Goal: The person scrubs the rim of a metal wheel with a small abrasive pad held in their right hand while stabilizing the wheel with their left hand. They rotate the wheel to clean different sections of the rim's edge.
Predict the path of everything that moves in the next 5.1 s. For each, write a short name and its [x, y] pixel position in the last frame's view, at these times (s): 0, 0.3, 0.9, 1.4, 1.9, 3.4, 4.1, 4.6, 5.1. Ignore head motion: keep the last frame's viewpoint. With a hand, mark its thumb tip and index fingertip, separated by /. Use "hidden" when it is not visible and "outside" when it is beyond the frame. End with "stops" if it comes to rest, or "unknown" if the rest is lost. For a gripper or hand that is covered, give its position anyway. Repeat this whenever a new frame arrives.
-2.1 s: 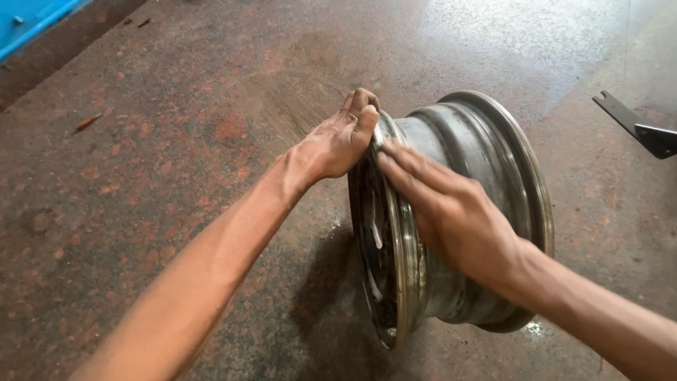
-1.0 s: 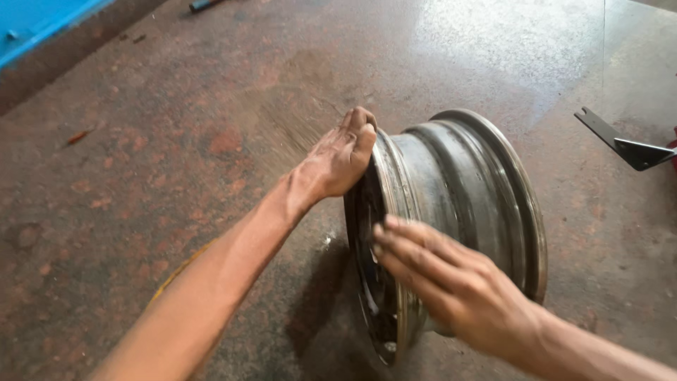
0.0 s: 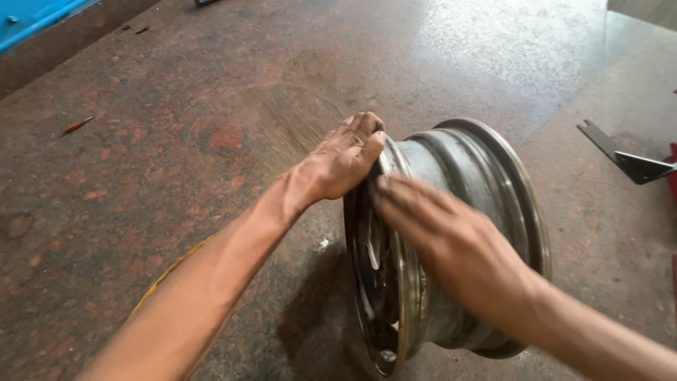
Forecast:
left hand: [383, 132]/[376, 117] [383, 133]/[388, 140] [375, 133]/[372, 147] [375, 133]/[367, 149] [376, 131]/[371, 140] [368, 136]/[366, 143] [365, 140]/[364, 147] [371, 143]/[362, 152] [373, 145]/[363, 154]
right hand: [440, 225]/[381, 199] [450, 237]/[393, 213] [423, 245]/[390, 220] [447, 231]/[394, 207] [426, 233]/[389, 188] [421, 271]/[400, 233] [406, 224]/[383, 197] [408, 227]/[386, 197] [409, 217]/[383, 189]

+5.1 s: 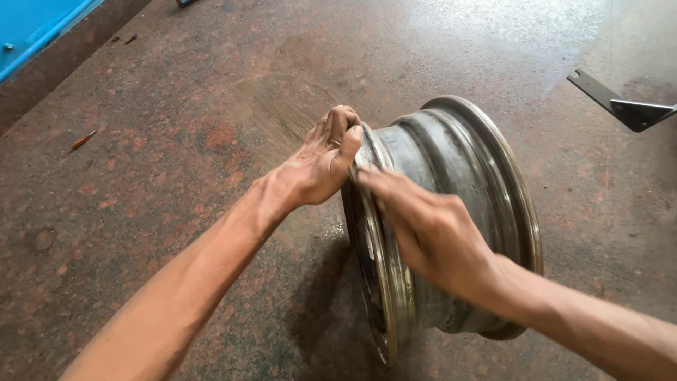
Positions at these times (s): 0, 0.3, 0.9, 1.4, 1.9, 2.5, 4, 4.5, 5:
small dark abrasive pad: hidden hidden hidden hidden hidden [375, 175] [375, 189] [371, 168] [362, 159]
left hand: [354, 131]/[347, 140] [352, 122]/[349, 134] [352, 116]/[351, 130] [354, 115]/[352, 123] [347, 116]/[345, 125] [346, 121]/[347, 125] [339, 110]/[351, 117] [346, 116]/[350, 130] [342, 106]/[345, 106]
right hand: [393, 204]/[364, 177] [402, 206]/[357, 181] [398, 249]/[362, 228] [407, 232]/[377, 203] [396, 229]/[372, 200] [388, 202]/[378, 164] [382, 179]/[390, 211] [376, 169]/[379, 195] [369, 158]/[382, 185]

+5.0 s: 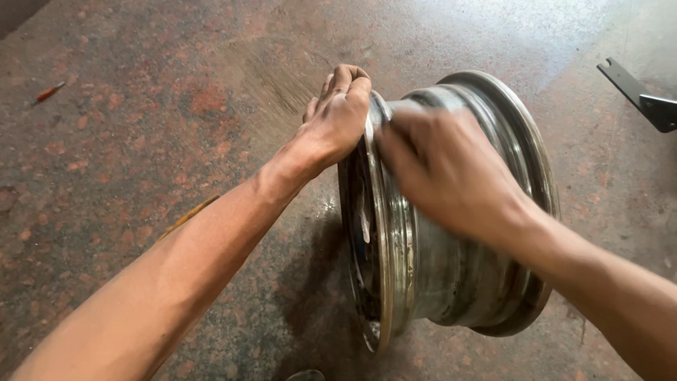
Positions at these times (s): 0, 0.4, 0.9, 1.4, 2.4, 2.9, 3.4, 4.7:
small dark abrasive pad: [384, 138] [383, 122] [393, 174] [391, 143] [398, 194] [383, 123] [396, 192] [396, 190]
left hand: [361, 78]/[361, 79] [363, 83]/[364, 85] [360, 84]/[368, 91] [363, 87]/[367, 95] [363, 93]/[368, 96] [369, 101]/[372, 101] [362, 96]/[369, 99] [368, 82]/[371, 87]
right hand: [392, 136]/[403, 167] [387, 114]/[398, 147] [401, 167]/[408, 199] [396, 144]/[409, 177] [405, 201]/[415, 217] [388, 132]/[401, 154] [404, 194]/[422, 222] [402, 189]/[413, 218]

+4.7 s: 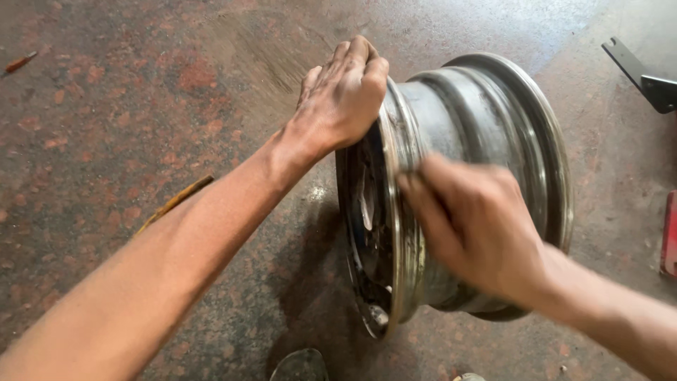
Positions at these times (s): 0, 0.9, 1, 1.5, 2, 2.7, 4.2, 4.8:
silver metal wheel rim: [452, 190] [455, 193] [451, 195] [453, 190] [455, 196] [454, 196] [466, 199] [465, 206]
small dark abrasive pad: [405, 177] [404, 161] [405, 186] [373, 115] [392, 184] [376, 160] [408, 188] [398, 166]
left hand: [374, 65]/[375, 71] [371, 64]/[372, 70] [372, 51]/[375, 60] [361, 69]/[367, 77] [364, 69]/[374, 84] [366, 62]/[376, 76] [381, 59]/[388, 80] [372, 71]/[386, 81]
right hand: [412, 176]/[421, 206] [411, 167]/[425, 189] [418, 200]/[415, 184] [395, 136]/[376, 108] [420, 201]/[402, 177] [406, 170]/[379, 156] [437, 211]/[423, 179] [433, 188]/[407, 169]

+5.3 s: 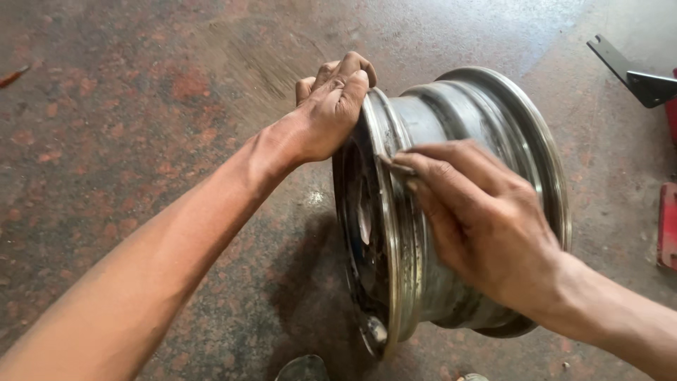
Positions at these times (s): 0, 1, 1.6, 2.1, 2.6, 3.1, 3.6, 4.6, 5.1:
silver metal wheel rim: [451, 206] [437, 192] [449, 197] [438, 193] [442, 194] [447, 203] [447, 199] stops
small dark abrasive pad: [394, 166] hidden hidden [413, 84] [429, 123] [405, 86] [427, 132] [428, 132] [417, 111]
left hand: [352, 82]/[362, 95] [355, 64]/[367, 76] [361, 78]/[366, 71] [359, 68]/[371, 70] [355, 72]/[367, 88] [363, 90]/[369, 103] [361, 87]/[365, 93] [359, 82]/[359, 90] [361, 85]/[365, 79]
right hand: [421, 187]/[401, 165] [447, 195]/[391, 151] [464, 213]/[421, 171] [391, 94]/[399, 78] [405, 121]/[415, 111] [392, 92]/[403, 92] [405, 135]/[415, 111] [405, 139]/[421, 111] [397, 115]/[412, 113]

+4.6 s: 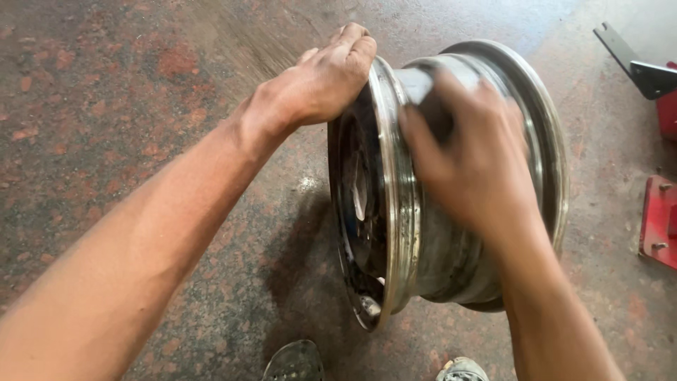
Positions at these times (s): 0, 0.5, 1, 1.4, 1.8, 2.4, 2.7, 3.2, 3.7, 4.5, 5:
small dark abrasive pad: [434, 114] [423, 91] [416, 90] [434, 126] [425, 124] [406, 107] [405, 73] [424, 140] [409, 64] [399, 62] [421, 156]
left hand: [360, 59]/[358, 68] [361, 62]/[365, 56] [359, 60]/[362, 84] [359, 61]/[358, 81] [355, 58]/[361, 71] [350, 47]/[365, 55] [344, 65]/[358, 60] [350, 59]/[367, 66] [359, 42]/[370, 54] [364, 42]/[358, 24] [362, 37]/[369, 29]
right hand: [409, 121]/[427, 92] [401, 95]/[417, 93] [399, 87]/[416, 91] [407, 132]/[428, 136] [406, 124]/[423, 138] [396, 117]/[412, 112] [389, 85]/[408, 94] [404, 142]/[417, 144] [393, 72]/[407, 77] [389, 67]/[399, 67] [404, 137]/[416, 148]

